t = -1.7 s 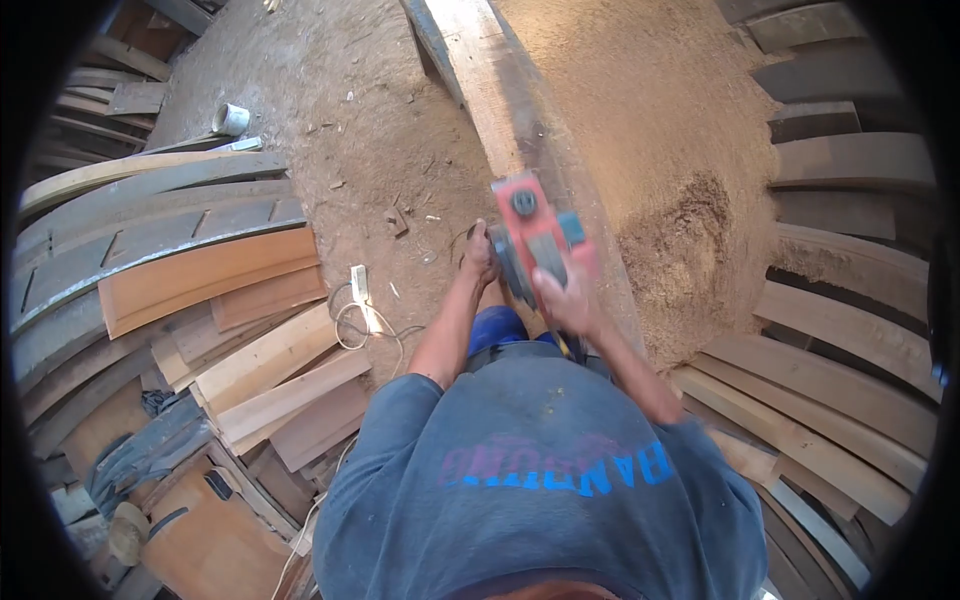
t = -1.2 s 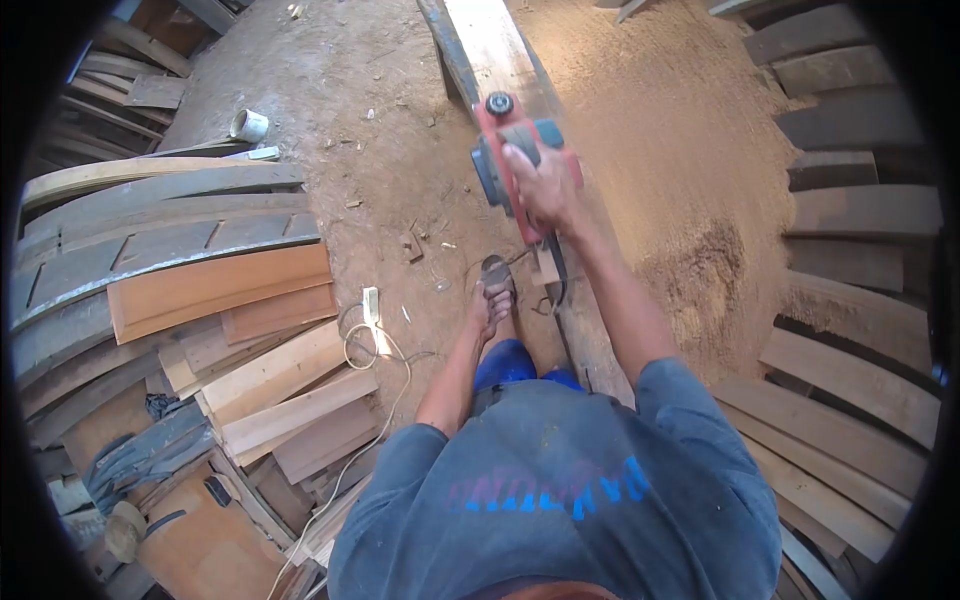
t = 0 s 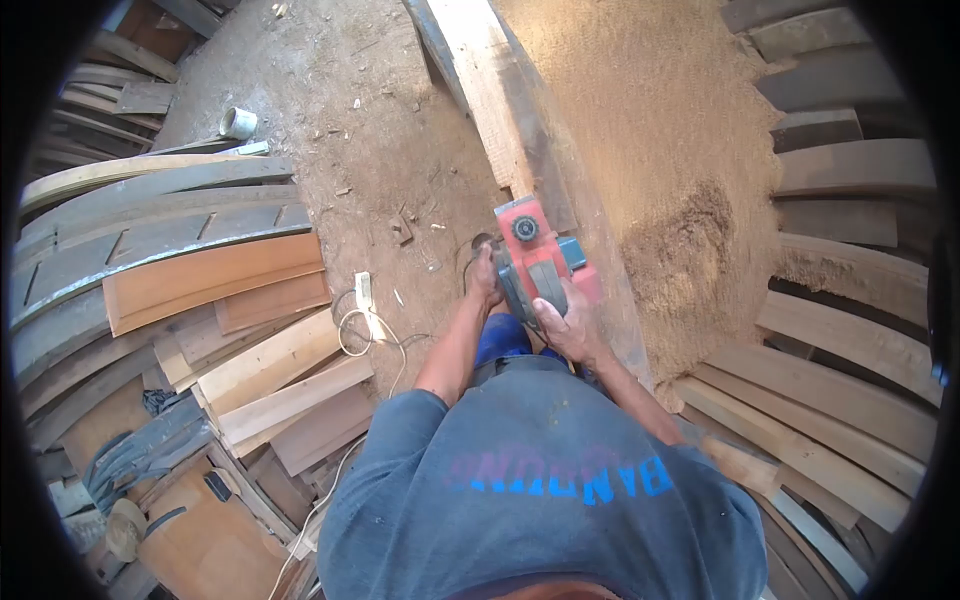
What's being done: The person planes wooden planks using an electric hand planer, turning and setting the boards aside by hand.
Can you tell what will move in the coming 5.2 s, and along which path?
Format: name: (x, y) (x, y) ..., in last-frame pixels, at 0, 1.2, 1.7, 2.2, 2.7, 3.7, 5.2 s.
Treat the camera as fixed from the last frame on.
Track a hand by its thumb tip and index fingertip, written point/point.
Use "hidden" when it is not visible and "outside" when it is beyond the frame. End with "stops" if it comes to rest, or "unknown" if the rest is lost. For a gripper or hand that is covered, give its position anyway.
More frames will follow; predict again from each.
red and teal electric hand planer: (538, 270) (471, 79) (554, 255) (537, 138) (560, 256) (454, 27) (453, 14)
black power cord with yellow tape: hidden (500, 195) (568, 346) (544, 282) (567, 353) (535, 194) (519, 160)
left hand: (484, 239)/(519, 240) (450, 221)/(476, 225) (487, 237)/(513, 244) (493, 235)/(514, 242) (494, 230)/(521, 233) (494, 228)/(522, 240) (519, 248)/(512, 236)
right hand: (536, 297)/(543, 284) (461, 57)/(470, 78) (556, 280)/(555, 272) (550, 123)/(538, 136) (561, 279)/(559, 278) outside/(451, 15) outside/(447, 3)

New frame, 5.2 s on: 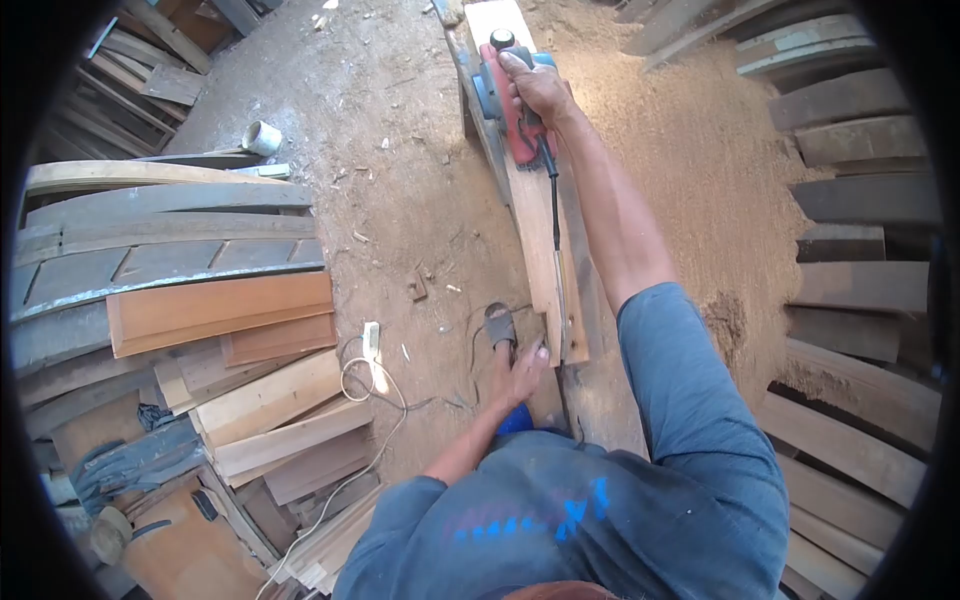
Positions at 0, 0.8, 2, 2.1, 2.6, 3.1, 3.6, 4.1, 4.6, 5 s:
red and teal electric hand planer: (513, 99) (557, 384) (514, 152) (534, 215) (555, 314) (483, 58) (509, 106) (567, 381) (532, 237) (476, 59)
black power cord with yellow tape: (559, 282) (554, 436) (531, 329) (527, 358) (529, 404) (509, 244) (518, 285) (527, 434) (509, 375) (508, 244)
left hand: (541, 354)/(534, 336) (542, 410)/(547, 399) (507, 378)/(501, 376) (506, 391)/(499, 387) (499, 404)/(484, 381) (498, 312)/(484, 301) (495, 362)/(482, 349) (496, 429)/(488, 407) (482, 397)/(472, 382) (496, 327)/(489, 316)
right hand: (502, 58)/(508, 83) (549, 411)/(555, 400) (507, 125)/(510, 151) (526, 205)/(532, 222) (549, 326)/(556, 322) (475, 23)/(482, 47) (497, 75)/(504, 100) (562, 403)/(568, 387) (524, 227)/(529, 239) (467, 26)/(479, 50)

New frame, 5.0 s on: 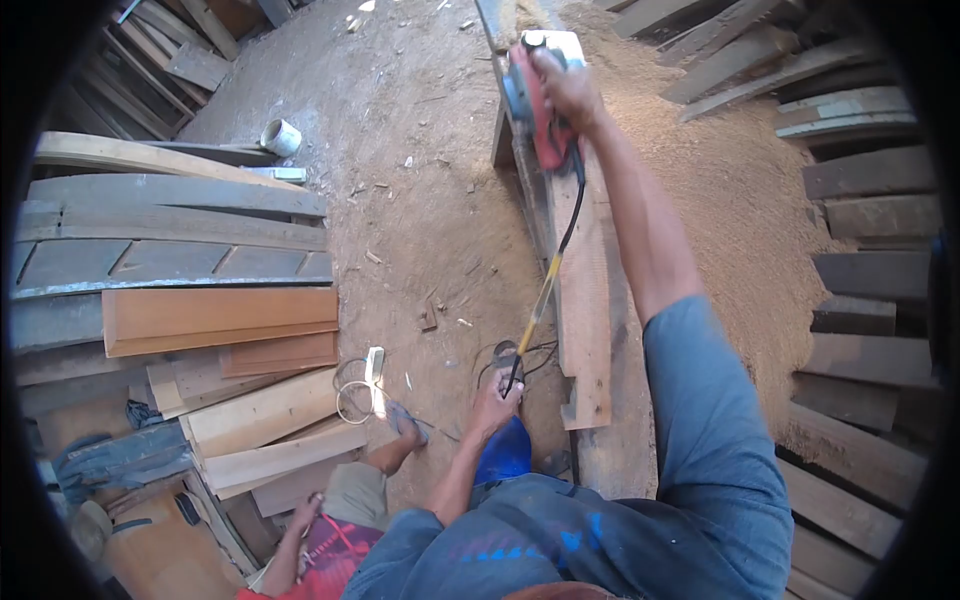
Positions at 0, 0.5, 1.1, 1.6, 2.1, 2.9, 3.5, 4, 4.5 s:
red and teal electric hand planer: (538, 99) (555, 145) (610, 478) (606, 286) (585, 153) (633, 412) (593, 145) (630, 384) (636, 366)
black power cord with yellow tape: (540, 300) (543, 339) (557, 489) (592, 445) (611, 364) (620, 521) (617, 356) (615, 490) (620, 497)
long pale plank with notched end: (579, 225) (579, 225) (579, 225) (579, 225) (616, 274) (626, 286) (621, 266) (611, 326) (622, 272)
left hand: (520, 385)/(513, 372) (493, 400)/(491, 389) (517, 425)/(524, 421) (528, 329)/(535, 318) (558, 303)/(567, 299) (531, 302)/(568, 289) (558, 301)/(569, 299) (549, 299)/(577, 287) (534, 300)/(568, 289)
right hand: (535, 60)/(542, 89) (551, 104)/(557, 130) (604, 500)/(607, 484) (602, 268)/(595, 275) (583, 107)/(585, 139) (622, 431)/(623, 421) (593, 104)/(585, 124) (634, 389)/(628, 401) (635, 368)/(627, 364)

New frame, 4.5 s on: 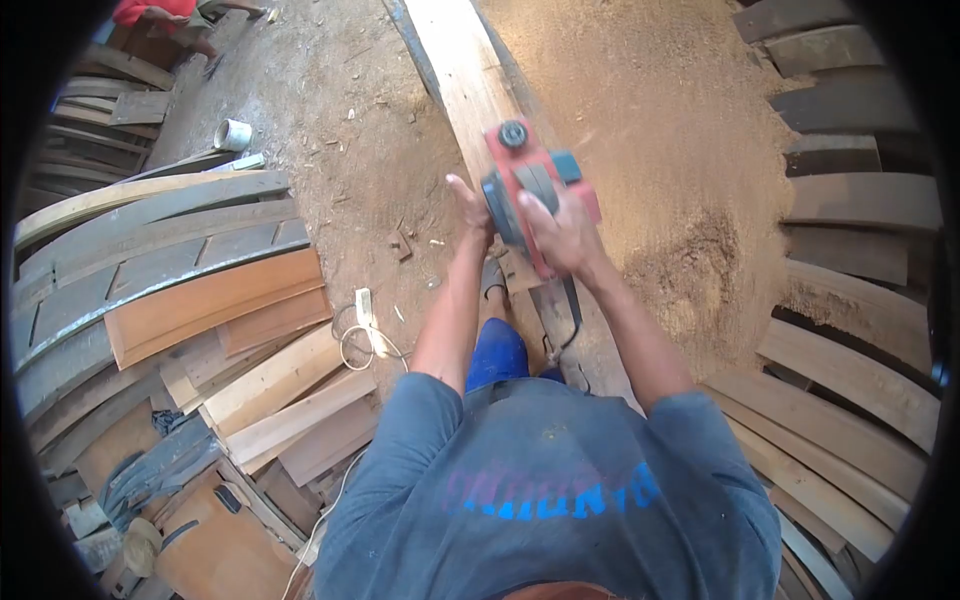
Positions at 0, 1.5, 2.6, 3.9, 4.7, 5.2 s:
red and teal electric hand planer: (533, 195) (510, 208) (434, 13) (460, 15) (578, 312) (478, 68)
black power cord with yellow tape: (561, 348) (545, 356) (519, 179) (529, 199) (565, 379) (540, 246)
long pale plank with notched end: (474, 105) (473, 96) (470, 99) (477, 103) (496, 146) (481, 135)
left hand: (445, 177)/(486, 163) (434, 178)/(470, 170) (460, 141)/(466, 139) (455, 141)/(469, 153) (448, 143)/(473, 146) (452, 137)/(472, 146)
right hand: (524, 193)/(528, 199) (499, 213)/(511, 217) outside/(434, 7) outside/(456, 11) (573, 351)/(578, 325) (469, 42)/(475, 67)

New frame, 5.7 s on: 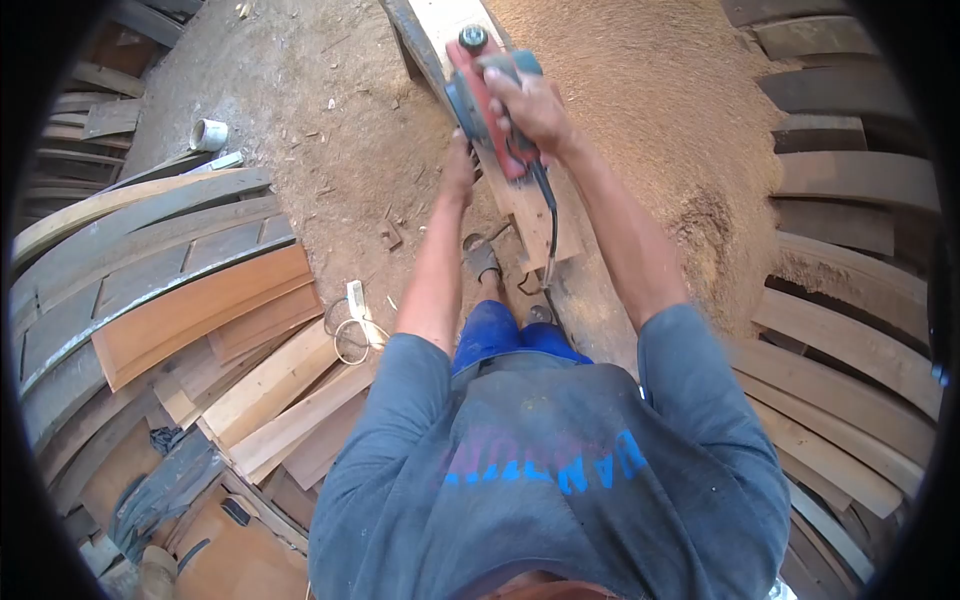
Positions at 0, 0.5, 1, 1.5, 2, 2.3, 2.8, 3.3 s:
red and teal electric hand planer: (492, 99) (565, 295) (488, 125) outside outside (416, 3) (524, 232) (432, 50)
black power cord with yellow tape: (547, 270) (578, 371) (457, 274) (413, 144) (412, 39) (438, 95) (504, 310) (447, 197)
long pale plank with notched end: (510, 187) (458, 37) (458, 37) (458, 37) (447, 21) (475, 76) stops
left hand: (456, 137)/(479, 137) (568, 368)/(575, 350) (437, 297)/(430, 293) (418, 153)/(397, 166) (480, 119)/(462, 124) (446, 126)/(464, 132) (440, 262)/(473, 261) (396, 181)/(424, 175)
right hand: (491, 78)/(484, 88) (564, 317)/(561, 306) (471, 102)/(478, 124) outside outside outside (519, 254)/(526, 248) (420, 32)/(429, 53)

